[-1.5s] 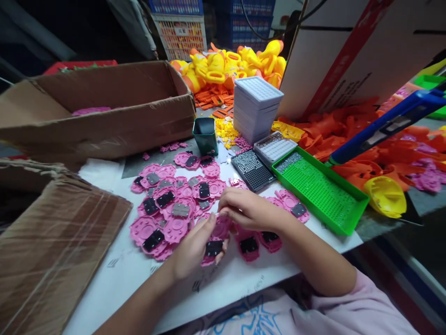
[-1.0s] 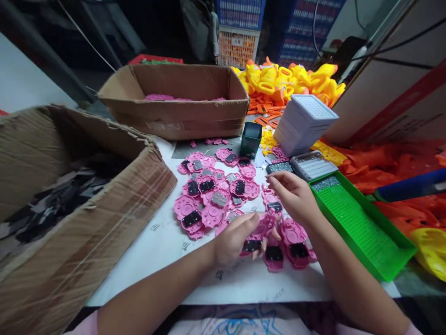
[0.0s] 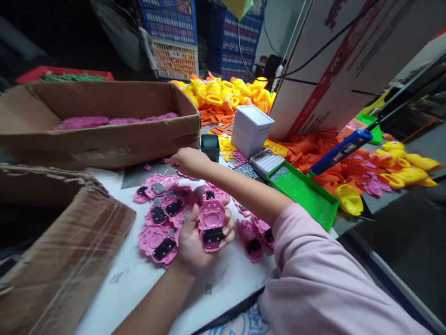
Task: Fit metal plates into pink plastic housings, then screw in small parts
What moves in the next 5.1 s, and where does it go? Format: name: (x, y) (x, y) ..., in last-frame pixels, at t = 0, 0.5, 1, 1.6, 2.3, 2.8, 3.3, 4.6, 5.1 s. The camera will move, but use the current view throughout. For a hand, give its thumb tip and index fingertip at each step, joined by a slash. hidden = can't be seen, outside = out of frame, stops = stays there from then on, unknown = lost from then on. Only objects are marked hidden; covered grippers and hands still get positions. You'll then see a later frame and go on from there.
pink housing with black plate: (212, 226) (234, 232) (237, 232) (230, 237) (229, 252) (223, 254) (236, 220) (251, 244) (251, 244)
small pink plastic part: (167, 161) (250, 188) (233, 204) (230, 214) hidden hidden hidden hidden hidden
left hand: (202, 205)/(227, 203) (229, 213)/(241, 211) (228, 211)/(233, 207) (227, 216)/(229, 223) (232, 222)/(231, 228) (222, 224)/(222, 232) (233, 227)/(239, 215) (225, 223)/(220, 210) (216, 216)/(213, 200)
right hand: (170, 166)/(173, 167) (252, 196)/(253, 191) (241, 213)/(238, 211) (237, 224)/(241, 207) (241, 242)/(245, 210) (241, 240)/(240, 232) (243, 220)/(240, 214) (245, 191)/(245, 185) (239, 162)/(238, 165)

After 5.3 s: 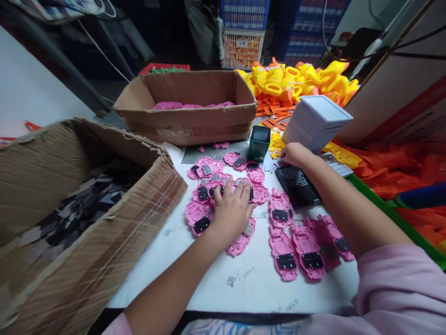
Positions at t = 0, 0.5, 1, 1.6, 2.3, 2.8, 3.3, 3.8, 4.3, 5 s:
pink housing with black plate: (255, 194) (252, 192) (262, 194) (275, 207) (276, 212) (277, 227) (276, 240) (264, 232) (262, 230) (267, 265)
left hand: (253, 203)/(250, 185) (251, 199)/(247, 181) (256, 201)/(249, 180) (269, 217)/(265, 198) (268, 221)/(263, 200) (280, 235)/(281, 221) (264, 262)/(281, 245) (245, 251)/(267, 240) (237, 240)/(266, 236) (240, 283)/(261, 273)
right hand: (282, 160)/(282, 161) (282, 157)/(277, 154) (297, 200)/(300, 192) (297, 200)/(294, 195) (298, 203)/(295, 211) (292, 209)/(295, 220) (217, 164)/(218, 166) (202, 160)/(205, 154) (201, 156)/(204, 151) (193, 160)/(195, 154)

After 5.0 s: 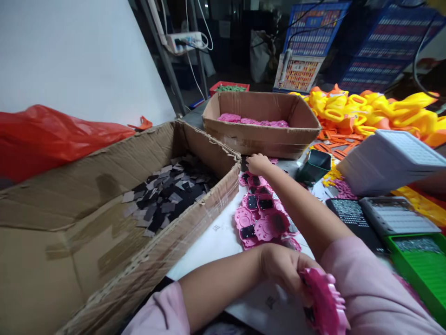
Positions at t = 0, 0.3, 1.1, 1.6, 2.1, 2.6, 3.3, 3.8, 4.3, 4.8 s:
pink housing with black plate: (324, 301) (323, 261) (328, 254) (324, 256) (308, 261) (307, 264) (302, 268) (320, 264) (318, 257) (312, 250)
small pink plastic part: hidden (271, 162) (358, 237) (345, 242) (334, 246) (333, 247) hidden hidden hidden hidden
left hand: (293, 307)/(316, 307) (306, 233)/(346, 295) (342, 252)/(334, 232) (339, 255)/(337, 243) (329, 243)/(323, 249) (333, 246)/(324, 249) (340, 245)/(323, 247) (350, 279)/(353, 268) (341, 262)/(349, 256) (330, 240)/(325, 240)
right hand: (244, 167)/(246, 162) (272, 165)/(273, 165) (359, 248)/(358, 240) (352, 249)/(349, 246) (343, 261)/(342, 252) (338, 260)/(338, 252) (349, 284)/(355, 264) (355, 282)/(358, 265) (342, 269)/(339, 270) (339, 268)/(334, 253)

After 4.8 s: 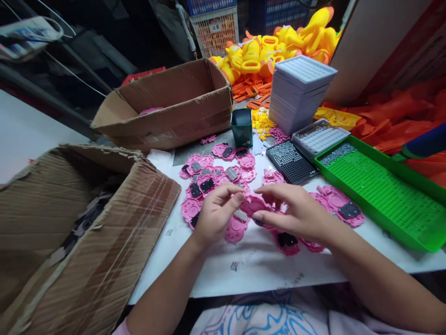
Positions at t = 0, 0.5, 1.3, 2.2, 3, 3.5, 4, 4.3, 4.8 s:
pink housing with black plate: (255, 206) (252, 201) (263, 199) (283, 229) stops
pink housing with grey plate: (216, 200) (216, 200) (216, 200) (216, 200) (218, 196) (220, 194) (222, 198) (221, 196) (230, 192)
left hand: (242, 194)/(245, 196) (238, 184)/(239, 187) (257, 205)/(253, 203) (278, 213)/(273, 203) (251, 203)/(247, 186) (228, 196)/(218, 188) (243, 200)/(229, 184) (240, 195)/(230, 181) (230, 186)/(223, 175)
right hand: (255, 215)/(255, 202) (259, 213)/(254, 194) (275, 197)/(275, 196) (277, 182)/(281, 191) (278, 175)/(283, 183) (284, 135)/(284, 137) (273, 146)/(271, 139) (273, 147)/(274, 143) (265, 153)/(265, 140)

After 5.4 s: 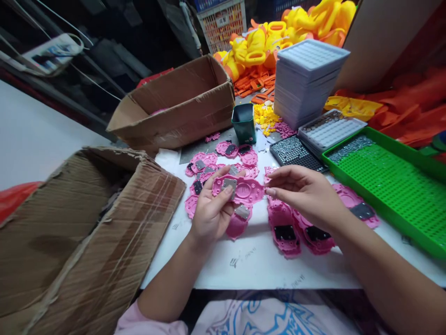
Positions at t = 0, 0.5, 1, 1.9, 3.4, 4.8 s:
pink housing with grey plate: (238, 189) (239, 190) (232, 192) (232, 193) (140, 200) (230, 214)
left hand: (234, 187)/(226, 166) (237, 191)/(232, 175) (234, 193)/(229, 177) (233, 191)/(229, 173) (217, 208)/(234, 187) (251, 205)/(251, 181)
right hand: (266, 191)/(267, 181) (267, 191)/(265, 185) (265, 195)/(263, 199) (262, 193)/(264, 201) (213, 149)/(216, 143) (260, 199)/(267, 185)

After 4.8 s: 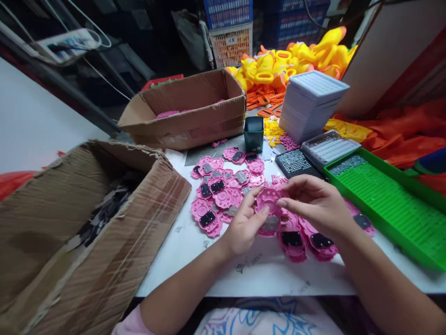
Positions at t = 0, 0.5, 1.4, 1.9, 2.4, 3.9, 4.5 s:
pink housing with grey plate: (269, 210) (274, 214) (268, 216) (265, 222) (264, 223) (261, 224) (249, 204)
left hand: (268, 208)/(263, 187) (280, 219)/(271, 192) (268, 203)/(270, 201) (265, 202)/(263, 208) (266, 207)/(262, 208) (260, 197)/(254, 202) (243, 182)/(238, 188)
right hand: (279, 202)/(284, 190) (281, 200)/(272, 193) (278, 205)/(273, 203) (275, 210)/(271, 204) (271, 216)/(268, 209) (276, 214)/(271, 207) (256, 237)/(250, 220)

